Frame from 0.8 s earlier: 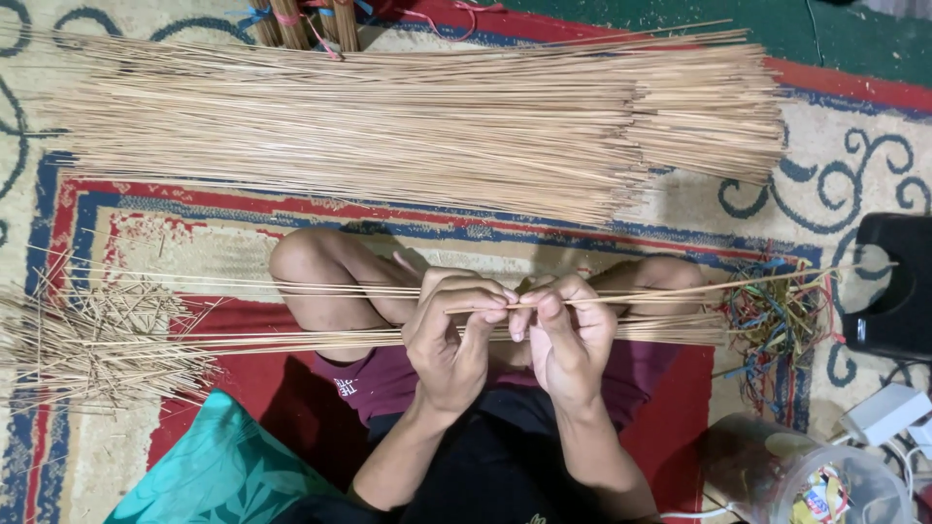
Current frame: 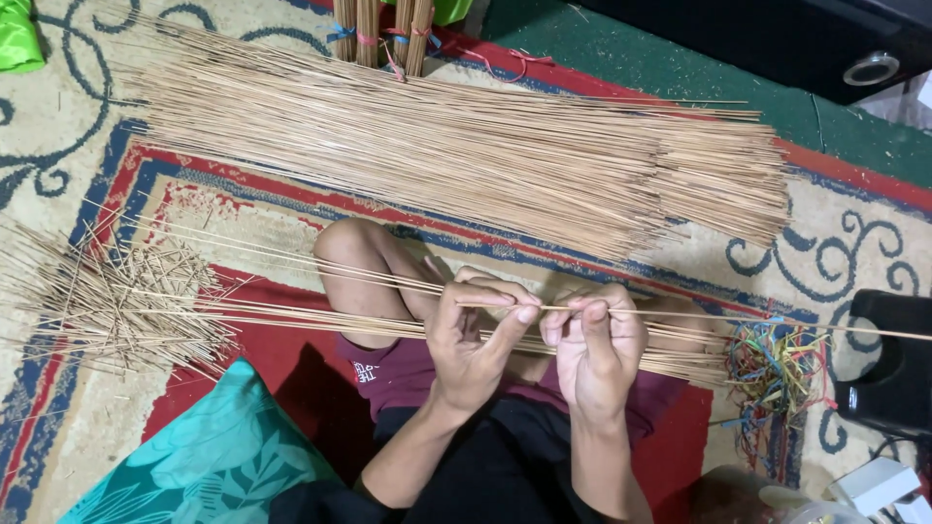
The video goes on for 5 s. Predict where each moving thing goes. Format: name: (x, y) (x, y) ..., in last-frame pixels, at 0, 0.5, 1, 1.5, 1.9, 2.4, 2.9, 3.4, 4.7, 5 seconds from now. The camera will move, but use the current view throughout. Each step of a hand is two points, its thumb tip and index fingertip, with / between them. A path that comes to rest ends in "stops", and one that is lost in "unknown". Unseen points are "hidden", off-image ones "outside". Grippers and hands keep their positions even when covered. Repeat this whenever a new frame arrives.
thin wooden stick: (699, 316) (707, 315) (718, 318) (744, 326) (739, 341) (736, 333) (731, 334) (729, 349) (722, 356) (717, 358)
left hand: (535, 307)/(515, 307) (534, 313)/(523, 312) (546, 313)/(531, 295) (545, 310)/(540, 308) (528, 300)/(523, 308) (492, 294)/(509, 328) (530, 303)/(534, 304) (513, 302)/(526, 314) (575, 329)/(533, 291) (560, 315)/(530, 305)
right hand: (603, 297)/(574, 303) (611, 303)/(582, 307) (618, 301)/(590, 303) (616, 308)/(590, 310) (611, 310)/(587, 311) (646, 309)/(616, 312) (631, 312)/(606, 313) (617, 331)/(591, 328) (628, 339)/(600, 333) (618, 336)/(594, 334)

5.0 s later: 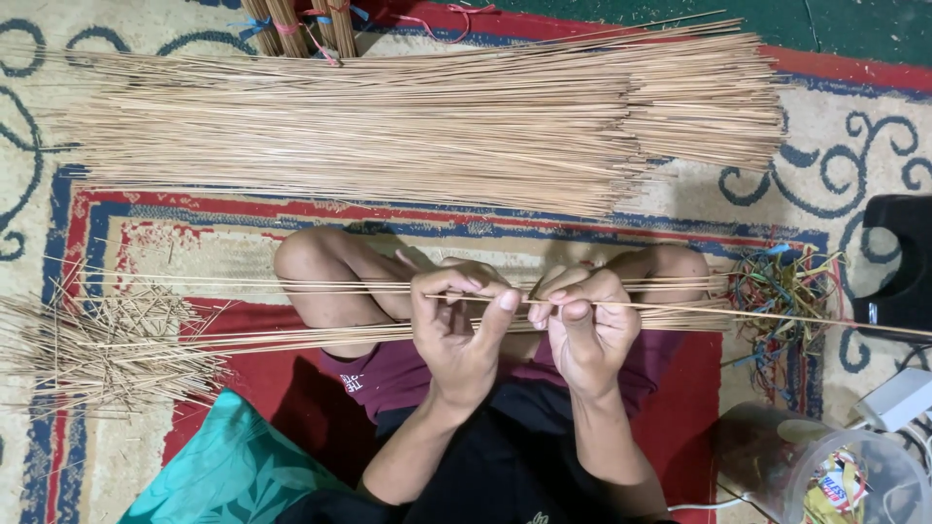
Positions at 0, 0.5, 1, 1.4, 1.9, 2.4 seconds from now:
thin wooden stick: (684, 309) (694, 296) (699, 294) (702, 297) (710, 297) (711, 297)
left hand: (511, 290)/(477, 287) (498, 312)/(498, 283) (493, 299)/(475, 266) (455, 275)/(448, 259) (519, 283)/(520, 279) (528, 284)/(524, 286)
right hand: (578, 301)/(557, 301) (603, 297)/(579, 299) (615, 290)/(591, 293) (627, 290)/(600, 292) (621, 277)/(598, 276) (613, 280)/(588, 281)

